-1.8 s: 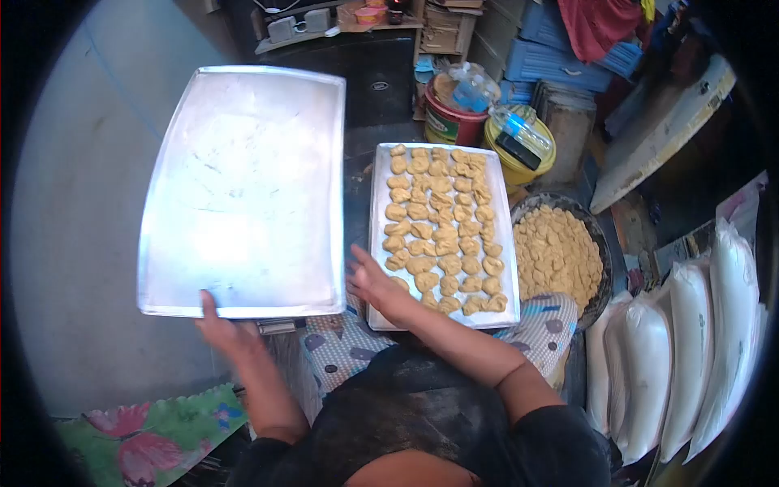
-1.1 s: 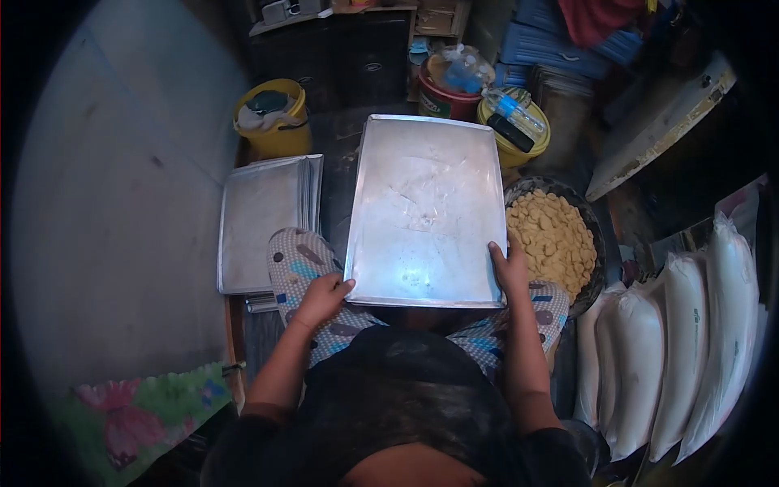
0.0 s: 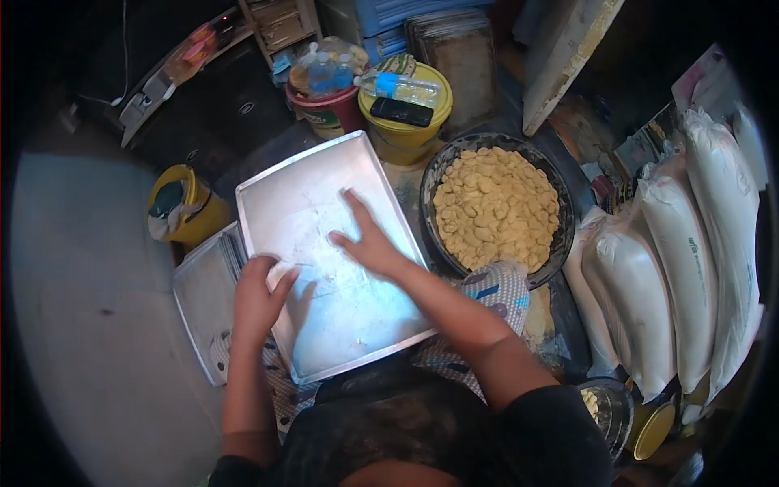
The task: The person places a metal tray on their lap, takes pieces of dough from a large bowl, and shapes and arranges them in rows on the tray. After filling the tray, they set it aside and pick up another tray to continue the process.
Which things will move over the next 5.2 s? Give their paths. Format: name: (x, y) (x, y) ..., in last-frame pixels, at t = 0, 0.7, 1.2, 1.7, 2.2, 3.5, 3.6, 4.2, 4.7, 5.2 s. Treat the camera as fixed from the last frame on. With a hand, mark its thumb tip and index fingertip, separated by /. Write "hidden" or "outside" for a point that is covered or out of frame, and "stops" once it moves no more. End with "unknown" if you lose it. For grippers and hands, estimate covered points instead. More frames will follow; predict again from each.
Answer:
clump of dough pieces: hidden hidden hidden hidden (512, 258) (327, 248) (327, 243) (325, 254) stops
left hand: (294, 273)/(277, 263) (447, 197)/(434, 179) (445, 197)/(432, 184) (444, 196)/(434, 182) (445, 197)/(436, 183) (312, 255)/(289, 230) (355, 266)/(329, 229) (401, 249)/(399, 231) (448, 261)/(441, 240) (450, 260)/(443, 242)
right hand: (331, 236)/(346, 188) (477, 230)/(488, 203) (497, 222)/(506, 210) (526, 211)/(536, 203) (503, 262)/(508, 236) (342, 242)/(331, 222) (354, 245)/(338, 231) (446, 232)/(433, 208) (504, 268)/(531, 250) (503, 265)/(527, 248)

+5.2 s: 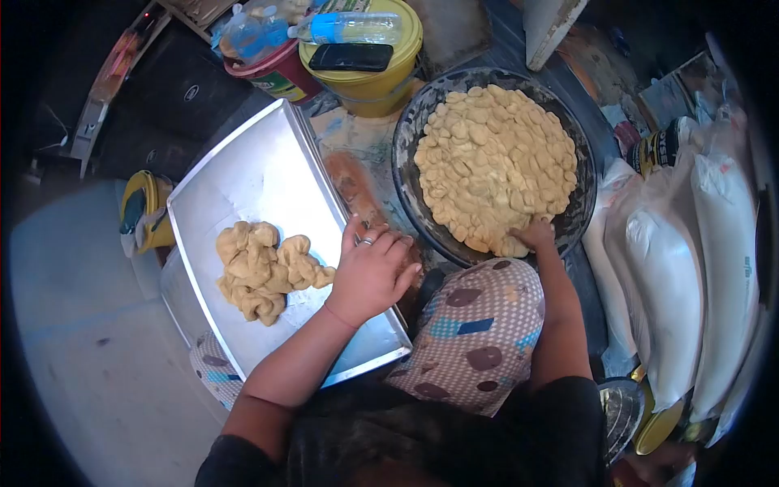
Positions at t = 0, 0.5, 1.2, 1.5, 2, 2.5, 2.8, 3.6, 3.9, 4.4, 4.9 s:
clump of dough pieces: (262, 270) (262, 270) (231, 280) (235, 277) (234, 275) (232, 274) (247, 286) stops
clump of dough pieces: hidden (533, 223) (316, 222) (309, 242) (296, 249) (305, 253) stops
small dough piece: hidden hidden hidden hidden hidden hidden (152, 233) (184, 218) (188, 223) (189, 226) (180, 209)
small dough piece: hidden hidden hidden hidden hidden hidden hidden (214, 200) (208, 185) (210, 187) (211, 178)
left hand: (415, 264)/(406, 238) (356, 281)/(343, 247) (175, 283)/(184, 269) (183, 283)/(193, 268) (173, 285)/(185, 270) (151, 258)/(163, 249) (146, 228)/(147, 219) (183, 217)/(187, 212) (178, 217)/(183, 209) (196, 220)/(193, 205) (199, 196)/(199, 178)
right hand: (507, 237)/(538, 213) (532, 225)/(539, 212) (241, 275)/(215, 244) (263, 299)/(230, 276) (232, 288)/(228, 279) (176, 279)/(172, 256) (179, 191)/(183, 186) (220, 195)/(211, 179) (207, 190)/(194, 173) (219, 127)/(220, 113) (220, 172)/(214, 150)

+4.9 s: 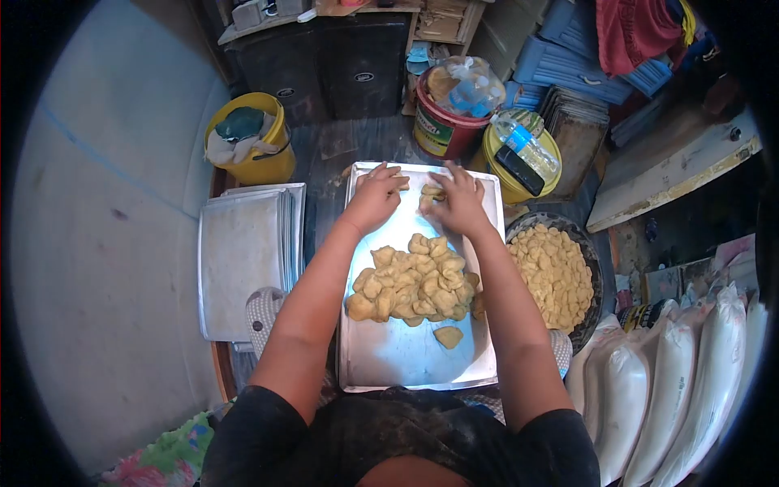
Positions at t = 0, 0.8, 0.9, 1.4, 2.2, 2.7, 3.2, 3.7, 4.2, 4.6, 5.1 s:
small dough piece: (365, 183) (372, 182) (373, 182) (377, 181) (384, 181) (387, 180) (380, 180) stops
small dough piece: hidden hidden hidden (475, 202) (476, 191) (476, 184) stops
small dough piece: hidden hidden hidden hidden hidden hidden (386, 257) (381, 204) stops
small dough piece: hidden hidden hidden hidden hidden hidden (427, 243) (403, 199) stops
small dough piece: hidden hidden hidden hidden hidden hidden hidden (403, 252) (430, 197) stops
small dough piece: hidden hidden hidden hidden hidden hidden hidden hidden (429, 248) (451, 202) (451, 202)
left hand: (394, 189)/(403, 175) (404, 184)/(399, 163) (405, 191)/(403, 167) (433, 177)/(434, 160) (393, 204)/(387, 176) (378, 188)/(384, 167) (387, 259)/(389, 248) (377, 212)/(376, 200) (408, 206)/(410, 189) (433, 201)/(434, 190) (453, 262)/(454, 240)
right hand: (436, 191)/(439, 171) (458, 185)/(455, 165) (444, 206)/(440, 185) (469, 210)/(471, 192) (434, 191)/(435, 157) (408, 186)/(397, 175) (432, 247)/(422, 236) (409, 255)/(403, 243) (427, 253)/(425, 243) (447, 245)/(449, 234) (471, 245)/(464, 234)

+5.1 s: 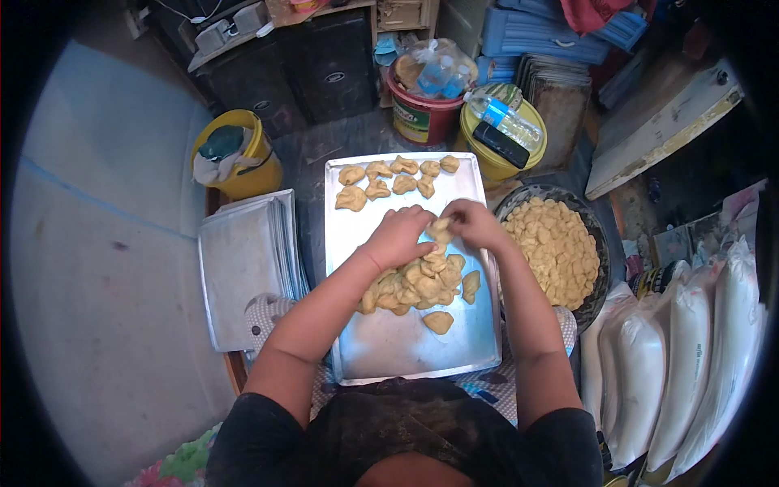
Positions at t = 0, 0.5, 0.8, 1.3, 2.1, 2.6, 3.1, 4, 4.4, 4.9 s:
small dough piece: (441, 228) (439, 210) (464, 188) (456, 191) (450, 185) stops
small dough piece: hidden hidden (432, 213) (454, 222) (452, 223) (379, 208) stops
left hand: (431, 246)/(431, 223) (442, 228)/(438, 198) (421, 220)/(423, 205) (408, 222)/(407, 212) (376, 239)/(373, 219) (341, 221)/(338, 215) (352, 221)/(349, 213) (409, 220)/(412, 201) (421, 218)/(431, 204) (440, 260)/(437, 251)
right hand: (450, 227)/(443, 216) (442, 211)/(443, 202) (466, 187)/(469, 167) (457, 190)/(461, 169) (450, 233)/(455, 213) (362, 242)/(360, 226) (407, 214)/(406, 197) (430, 214)/(432, 201) (451, 231)/(445, 223) (462, 223)/(461, 214)

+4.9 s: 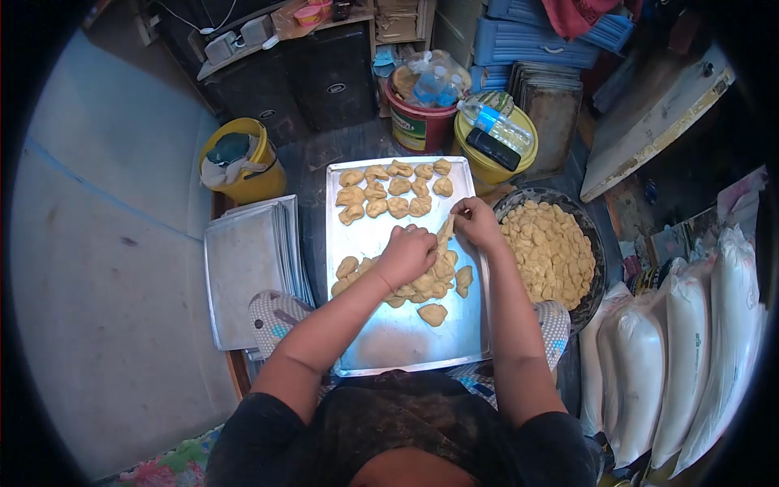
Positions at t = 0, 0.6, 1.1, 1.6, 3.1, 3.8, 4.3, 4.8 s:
left hand: (434, 255)/(431, 247) (428, 263)/(436, 255) (436, 252)/(434, 225) (432, 255)/(432, 245) (357, 241)/(345, 223) (352, 233)/(352, 220) (354, 237)/(353, 225) (382, 232)/(380, 222)
right hand: (454, 221)/(453, 213) (471, 194)/(472, 191) (454, 214)/(456, 196) (445, 240)/(445, 222) (413, 214)/(419, 196) (388, 258)/(383, 244) (377, 257)/(377, 244) (411, 231)/(410, 216)

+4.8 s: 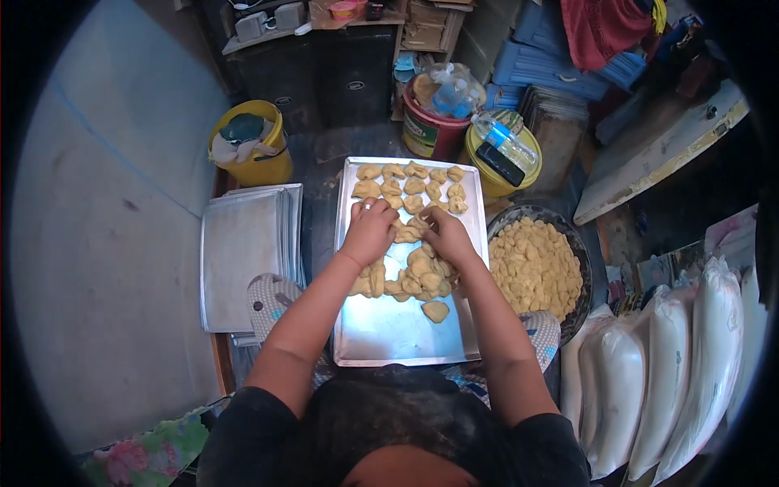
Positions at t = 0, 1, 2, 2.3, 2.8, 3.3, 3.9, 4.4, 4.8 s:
left hand: (396, 227)/(395, 218) (421, 229)/(426, 214) (362, 230)/(360, 215) (363, 257)/(360, 247) (356, 241)/(361, 228) (363, 252)/(370, 235) (369, 258)/(368, 245) (384, 239)/(391, 232) (408, 243)/(416, 232)
right hand: (423, 229)/(424, 216) (462, 224)/(465, 214) (400, 226)/(394, 210) (385, 267)/(378, 253) (400, 242)/(393, 231) (420, 223)/(424, 208) (388, 246)/(383, 240) (418, 226)/(425, 221) (419, 262)/(425, 255)

